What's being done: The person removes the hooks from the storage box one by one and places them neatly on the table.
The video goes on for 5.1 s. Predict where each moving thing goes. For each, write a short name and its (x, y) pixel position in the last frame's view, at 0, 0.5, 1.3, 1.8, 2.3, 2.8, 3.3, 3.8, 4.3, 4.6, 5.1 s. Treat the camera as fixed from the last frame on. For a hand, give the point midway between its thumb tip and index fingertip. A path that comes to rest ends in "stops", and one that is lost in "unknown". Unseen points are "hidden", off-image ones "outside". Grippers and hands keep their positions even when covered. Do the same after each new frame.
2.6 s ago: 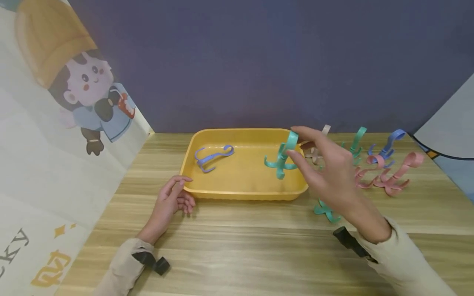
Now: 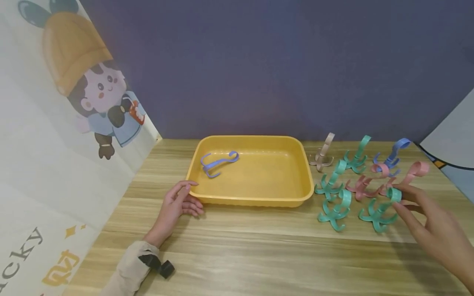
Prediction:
teal plastic claw hook: (381, 211) (379, 211) (361, 208) stops
blue plastic claw hook: (219, 163) (219, 163) (219, 163) (219, 163) (219, 163) (219, 163) (219, 163) (219, 165) (225, 163) (228, 159) (233, 161)
right hand: (398, 196) (400, 197) (372, 176) (297, 171) (242, 154) (230, 141) (234, 152) (237, 161) (241, 154) (238, 150) (236, 149)

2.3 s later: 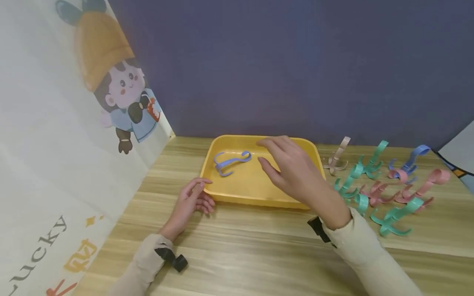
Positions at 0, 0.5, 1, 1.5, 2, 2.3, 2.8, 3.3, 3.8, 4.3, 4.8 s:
blue plastic claw hook: (231, 162) (231, 162) (231, 162) (232, 164) (238, 162) (241, 158) (247, 161) (244, 165) (246, 162) (260, 149) (277, 143)
right hand: (260, 154) (246, 141) (247, 152) (250, 161) (255, 154) (252, 150) (251, 149) (241, 154) (242, 150) (259, 136) (279, 128)

